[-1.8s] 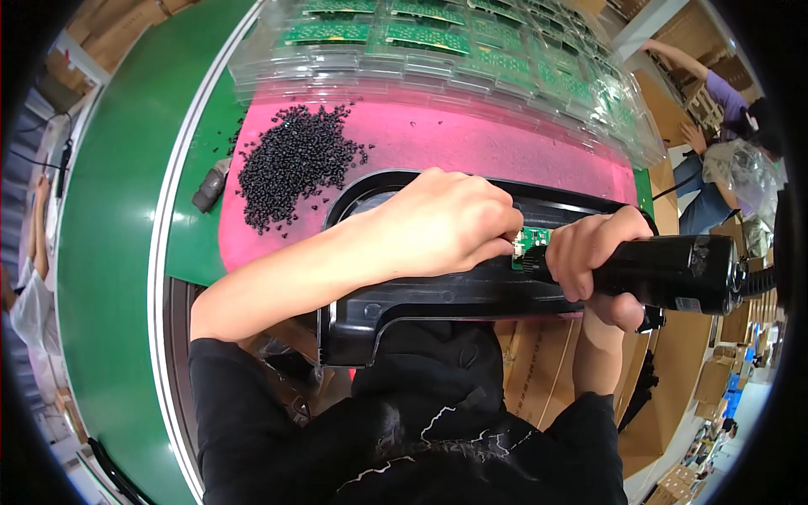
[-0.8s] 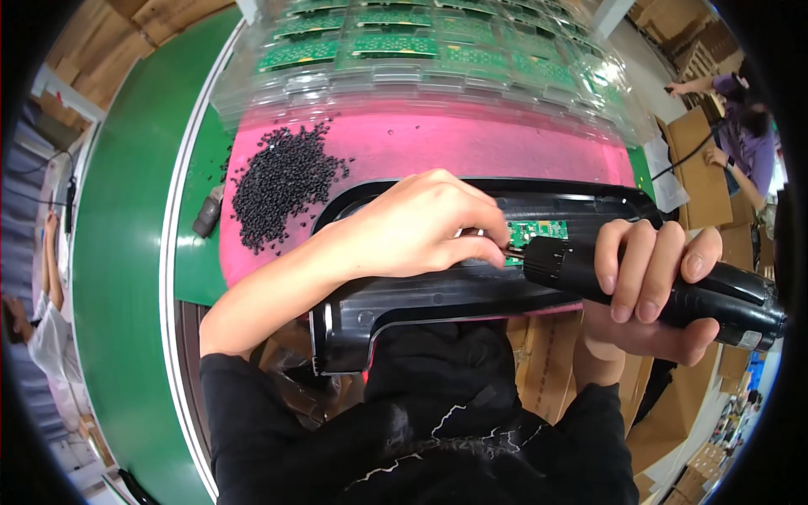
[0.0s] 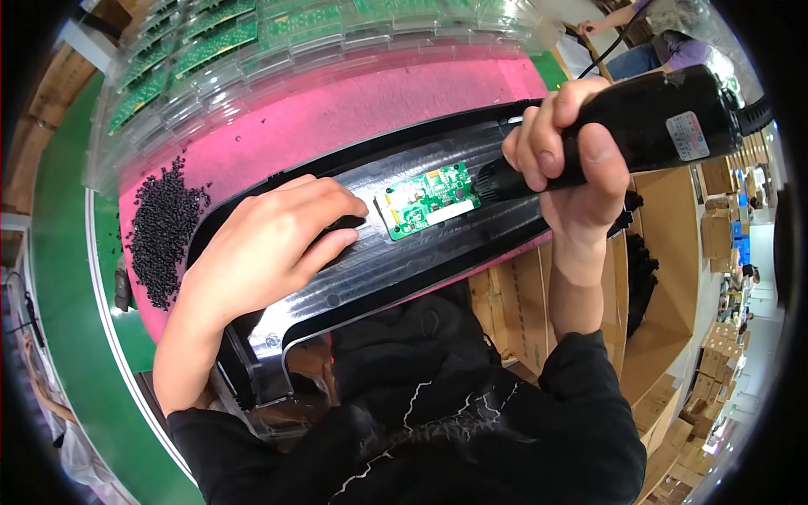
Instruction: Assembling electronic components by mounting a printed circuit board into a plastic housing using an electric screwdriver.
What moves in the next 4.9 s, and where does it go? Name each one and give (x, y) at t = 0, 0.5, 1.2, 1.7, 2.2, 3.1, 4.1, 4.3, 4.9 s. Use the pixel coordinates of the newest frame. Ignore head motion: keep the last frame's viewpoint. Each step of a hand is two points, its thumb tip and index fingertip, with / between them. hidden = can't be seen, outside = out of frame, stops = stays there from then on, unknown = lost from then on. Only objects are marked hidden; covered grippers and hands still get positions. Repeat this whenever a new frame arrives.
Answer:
black electric screwdriver: (606, 139) (601, 119) (515, 61) stops
black plastic housing: (410, 234) (410, 234) (403, 198) (419, 225) hidden hidden (111, 446) stops
black plastic housing: hidden hidden hidden hidden hidden hidden (646, 305) (668, 288) (460, 218)
left hand: (346, 237)/(352, 212) (338, 215)/(346, 204) (253, 191)/(256, 168) (270, 261)/(262, 252) (98, 416)/(85, 407) (54, 360)/(48, 334) (285, 215)/(293, 196) (303, 176)/(312, 159) (311, 193)/(313, 145)
right hand: (592, 135)/(551, 106) (552, 144)/(519, 107) unknown

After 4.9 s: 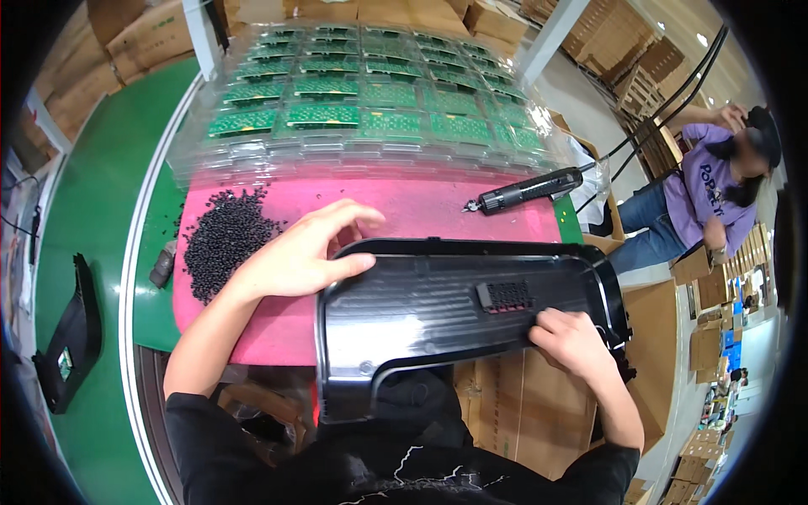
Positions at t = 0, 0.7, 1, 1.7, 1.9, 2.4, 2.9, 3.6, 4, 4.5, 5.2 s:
black electric screwdriver: (528, 191) (528, 191) (528, 191) (528, 191) (528, 191) (528, 191) (528, 191) (525, 184) (539, 167) (609, 286) (574, 280)
black plastic housing: (461, 309) (418, 287) (425, 302) stops
green circuit board: (323, 116) (321, 114) (351, 147) (468, 237) (456, 266) (447, 282) (453, 278) stops
left hand: (366, 255)/(376, 222) (339, 243)/(337, 228) (324, 210)/(303, 148) (430, 250)/(442, 175) (410, 289)/(430, 237) (403, 307)/(410, 265) (414, 297)/(414, 256) (274, 223)/(273, 213) (275, 195)/(275, 188) (438, 267)/(449, 255) (431, 279)/(439, 270)
right hand: (535, 348)/(546, 341) (337, 153)/(343, 122) (416, 182)/(406, 150) (514, 277)/(535, 224) (502, 290)/(504, 244) (491, 300)/(484, 259) (494, 293)/(495, 237) (554, 167)/(559, 155) (533, 144)/(531, 129) (702, 328)/(685, 228) (651, 325)/(622, 223)

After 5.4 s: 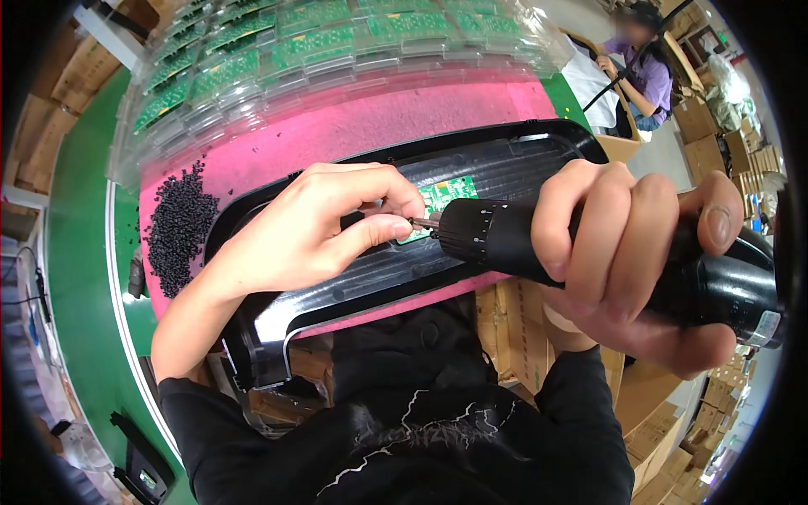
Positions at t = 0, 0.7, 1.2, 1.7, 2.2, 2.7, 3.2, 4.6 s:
black electric screwdriver: (612, 256) (617, 121) (589, 101) (582, 92) (589, 90) (580, 90) (563, 80) (575, 217)
left hand: (400, 227)/(407, 214) (371, 216)/(377, 204) (358, 228)/(400, 211) (344, 223)/(398, 207) (339, 229)/(403, 204) (353, 224)/(404, 208) (356, 223)/(404, 208) (403, 219)/(403, 185)
right hand: (717, 335)/(688, 141) (634, 123)/(568, 65) (568, 96)/(525, 70) (530, 79)/(506, 56) (535, 73)/(520, 57) (539, 70)/(520, 56) (526, 58)/(497, 41) (724, 346)/(685, 133)

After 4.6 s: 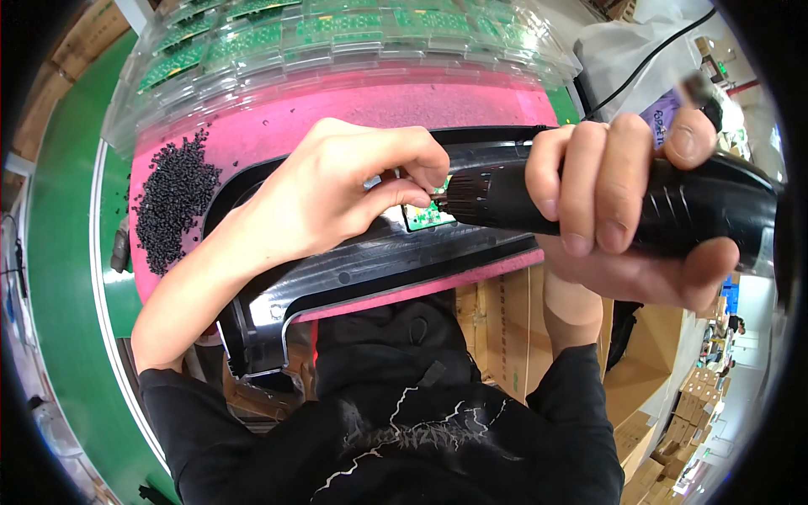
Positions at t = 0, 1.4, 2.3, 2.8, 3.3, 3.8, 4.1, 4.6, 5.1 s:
black electric screwdriver: (612, 202) (531, 84) (537, 90) (552, 111) (607, 191) (606, 172) (569, 167) (560, 176) (557, 170)
left hand: (426, 202)/(431, 169) (389, 161)/(395, 131) (394, 177)/(408, 151) (389, 194)/(403, 163) (429, 210)/(436, 167) (399, 191)/(409, 179) (398, 200)/(413, 182) (399, 194)/(405, 180) (399, 195)/(406, 179)
right hand: (727, 309)/(705, 143) (481, 98)/(442, 66) (520, 104)/(453, 68) (550, 114)/(473, 85) (732, 231)/(677, 144) (695, 187)/(586, 110) (604, 179)/(516, 129) (595, 198)/(508, 141) (565, 199)/(492, 139)

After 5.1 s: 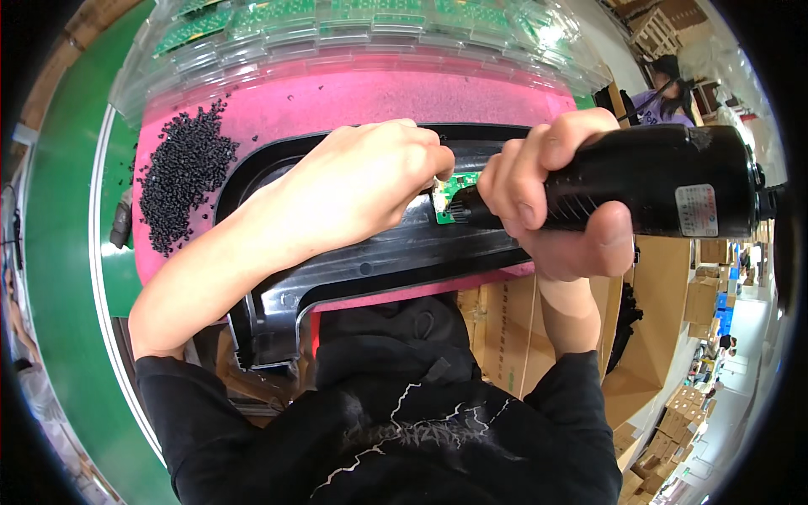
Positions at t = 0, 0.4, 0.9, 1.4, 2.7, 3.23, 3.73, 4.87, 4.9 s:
black electric screwdriver: (612, 186) (607, 178) (617, 199) (653, 257) (667, 195) (658, 164) (642, 165) (569, 104) (569, 104)
black plastic housing: (419, 231) (419, 231) (419, 231) (419, 231) (419, 231) (419, 231) (423, 209) (415, 236) (399, 223)
green circuit board: (457, 196) (457, 196) (457, 196) (457, 196) (457, 196) (457, 196) (457, 196) (458, 304) (435, 290)
left hand: (426, 186)/(435, 171) (422, 187)/(433, 169) (429, 202)/(433, 184) (463, 226)/(458, 211) (425, 204)/(446, 177) (417, 188)/(441, 170) (312, 161)/(336, 119) (229, 316)/(215, 295) (205, 327)/(185, 309)
right hand: (622, 217)/(546, 143) (601, 221)/(524, 147) (578, 257)/(509, 155) (747, 317)/(726, 226) (674, 198)/(626, 150) (639, 167)/(594, 123) (639, 160)/(600, 129) (675, 191)/(689, 178) (678, 199)/(693, 192)

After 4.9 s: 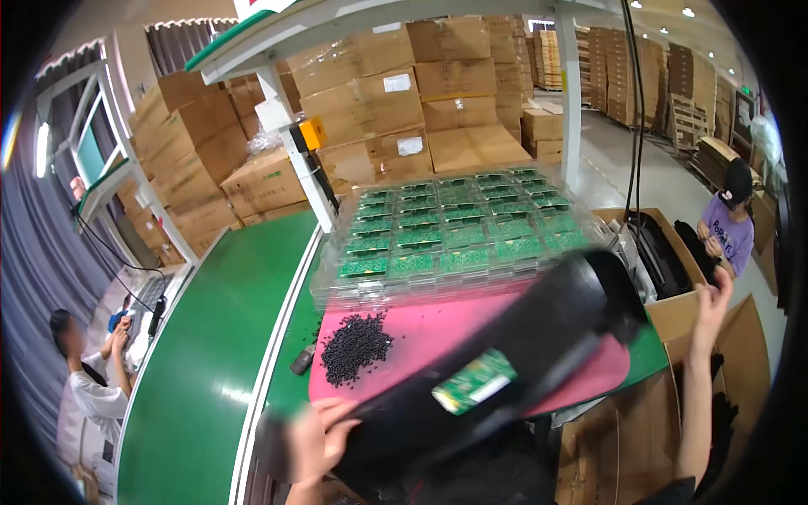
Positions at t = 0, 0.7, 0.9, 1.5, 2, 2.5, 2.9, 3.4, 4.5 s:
black plastic housing: (477, 379) (192, 399) (192, 390) (222, 390) stops
black plastic housing: hidden hidden (687, 466) hidden (551, 378) (504, 380) (487, 383) (494, 383) (503, 385)
green circuit board: (475, 381) (187, 417) (184, 405) (212, 399) stops
green circuit board: (462, 215) (462, 215) (462, 215) (462, 215) (462, 215) (462, 215) (472, 206) (465, 202) (523, 368)
left hand: (353, 419)/(350, 401) (194, 417)/(196, 408) (191, 388)/(201, 384) (441, 301)/(453, 287) (468, 355)/(467, 332) (459, 344)/(453, 331) (444, 349)/(439, 334) (451, 350)/(443, 331) (492, 380)/(495, 346)
right hand: (701, 287)/(714, 268) (685, 432)/(693, 433) (665, 456)/(667, 456) (737, 411)/(748, 392) (640, 405)/(631, 394) (491, 239)/(484, 220) (481, 235)/(477, 210) (490, 227)/(478, 206) (547, 370)/(547, 335)

